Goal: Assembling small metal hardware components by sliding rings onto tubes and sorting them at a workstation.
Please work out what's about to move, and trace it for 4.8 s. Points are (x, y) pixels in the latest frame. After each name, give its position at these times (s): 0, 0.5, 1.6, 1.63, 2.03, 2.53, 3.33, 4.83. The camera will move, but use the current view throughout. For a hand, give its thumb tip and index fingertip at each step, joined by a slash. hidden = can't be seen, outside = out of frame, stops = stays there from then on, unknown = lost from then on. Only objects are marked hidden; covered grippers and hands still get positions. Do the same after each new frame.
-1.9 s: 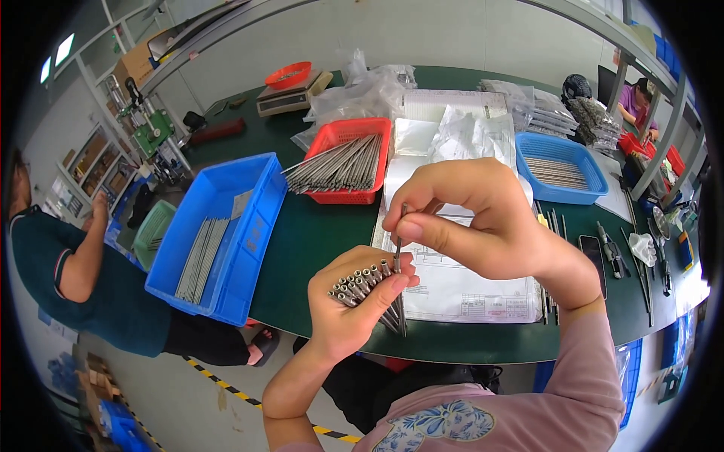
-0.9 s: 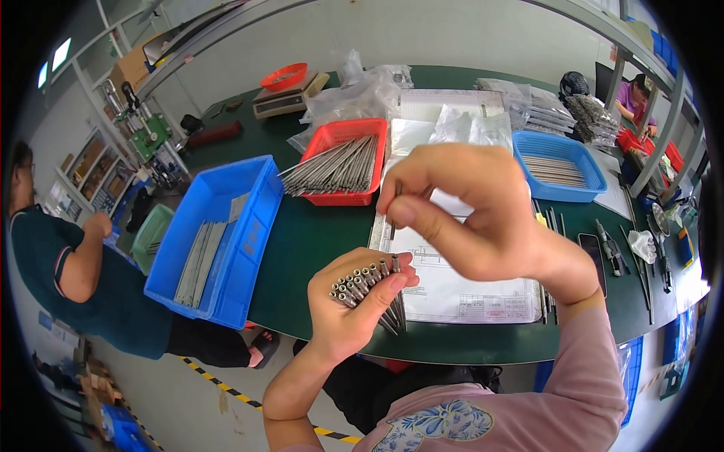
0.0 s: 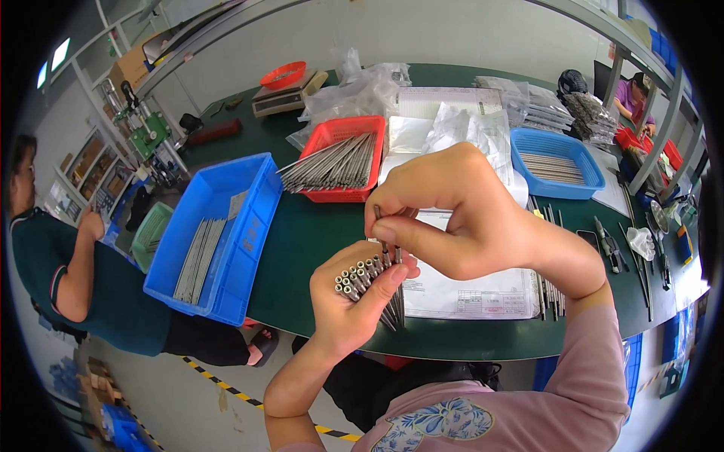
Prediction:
thin metal pin: (380, 228) (408, 178) hidden hidden hidden hidden (392, 160) (373, 229)
long metal tube: hidden hidden (401, 286) (401, 286) (402, 286) (359, 91) hidden hidden
left hand: (409, 269)/(406, 260) (407, 271)/(408, 261) (402, 278)/(405, 269) (402, 278)/(405, 269) (403, 278)/(405, 264) (397, 270)/(397, 246) (403, 267)/(405, 242) (402, 265)/(394, 255)
right hand: (396, 231)/(387, 232) (409, 187)/(402, 173) (411, 268)/(396, 251) (411, 269)/(396, 252) (410, 265)/(403, 249) (368, 64)/(366, 53) (391, 155)/(381, 132) (381, 224)/(364, 207)

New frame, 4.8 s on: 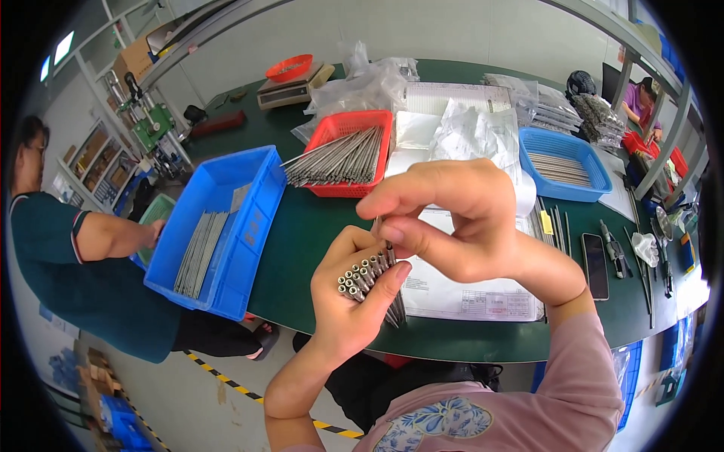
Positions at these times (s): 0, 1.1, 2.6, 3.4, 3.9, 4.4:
thin metal pin: (379, 226) (391, 239) hidden hidden (447, 246) (403, 236)
long metal tube: hidden (398, 285) (561, 196) (564, 263) hidden hidden
left hand: (408, 264)/(400, 253) (410, 269)/(402, 260) (379, 257)/(384, 240) (362, 253)/(365, 235) (406, 270)/(409, 251) (420, 268)/(422, 255)
right hand: (388, 222)/(370, 203) (394, 221)/(393, 212) (609, 151)/(604, 141) (562, 301)/(564, 298) (471, 230)/(473, 219) (409, 217)/(415, 211)

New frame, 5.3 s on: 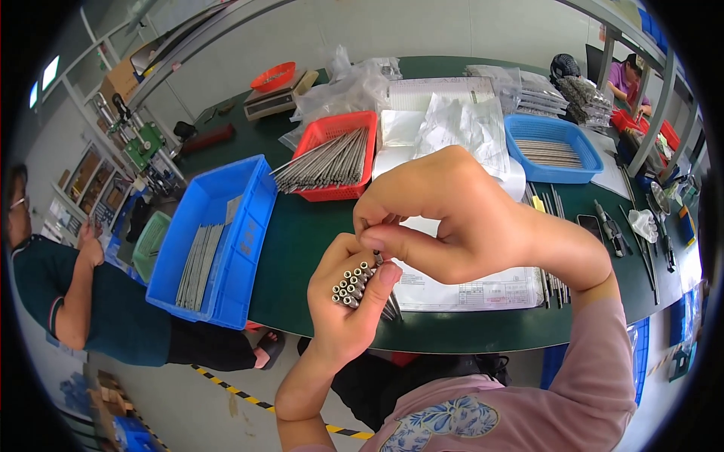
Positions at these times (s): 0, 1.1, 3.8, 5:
bundle of metal tubes: (360, 289) (358, 285) (410, 224) (352, 293)
thin metal pin: (374, 244) (361, 250) hidden (364, 229)
left hand: (400, 268)/(389, 264) (395, 265)/(393, 262) (428, 222)/(423, 223) (389, 266)/(391, 272)
right hand: (379, 233)/(376, 228) (369, 232)/(367, 228) (428, 175)/(423, 169) (369, 228)/(375, 224)

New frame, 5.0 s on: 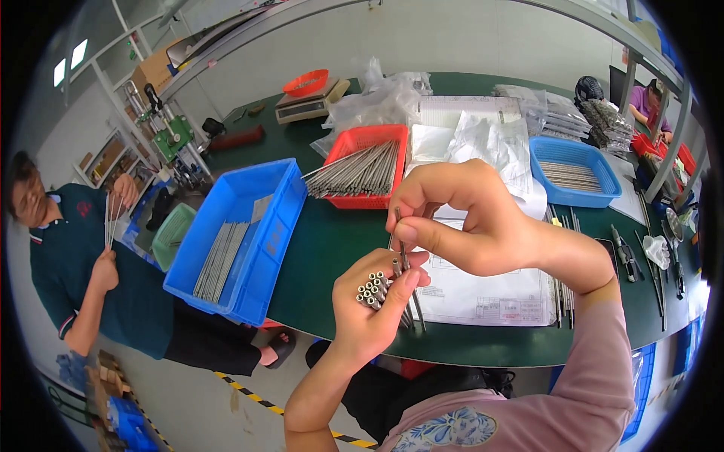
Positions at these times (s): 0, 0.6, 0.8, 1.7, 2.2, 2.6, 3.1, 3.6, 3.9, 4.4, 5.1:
bundle of metal tubes: (380, 293) (395, 286) (402, 288) (392, 289) (385, 288) (396, 288) (400, 290) (371, 293) (371, 296) (377, 284) (381, 283)
thin metal pin: (400, 232) (412, 238) (420, 247) (418, 220) (408, 233) (426, 230) hidden hidden hidden (394, 225) (395, 238)
long metal tube: hidden hidden hidden (420, 289) (417, 286) (425, 285) (424, 265) (399, 126) (362, 156) hidden hidden
left hand: (417, 270)/(418, 276) (427, 270)/(428, 270) (432, 272)/(432, 274) (428, 270)/(431, 269) (425, 267)/(425, 271) (434, 271)/(434, 271) (439, 272)/(433, 274) (406, 268)/(409, 248) (401, 272)/(405, 255) (410, 262)/(413, 244) (416, 261)/(407, 271)
right hand: (405, 231)/(411, 228) (425, 227)/(422, 228) (431, 236)/(428, 237) (423, 221)/(422, 218) (420, 230)/(419, 230) (441, 217)/(437, 216) (447, 255)/(440, 245) (402, 100)/(403, 93) (391, 155)/(391, 150) (402, 223)/(401, 216) (404, 218)/(401, 211)

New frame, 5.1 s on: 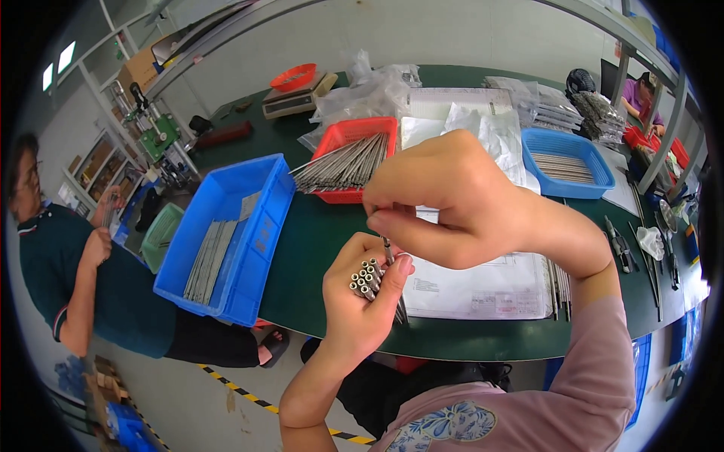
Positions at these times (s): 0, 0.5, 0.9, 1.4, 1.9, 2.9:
thin metal pin: (385, 238) hidden hidden hidden hidden (397, 225)
long metal tube: (397, 287) (404, 287) (410, 287) (417, 288) (577, 206) hidden
left hand: (407, 260)/(398, 270) (385, 259)/(379, 256) (361, 253)/(357, 245) (378, 252)/(370, 241) (338, 244)/(340, 219) (393, 267)/(397, 246)
right hand: (394, 217)/(390, 210) (380, 225)/(384, 217) (360, 170)/(365, 167) (408, 240)/(413, 228) (597, 201)/(599, 196) (408, 220)/(410, 214)

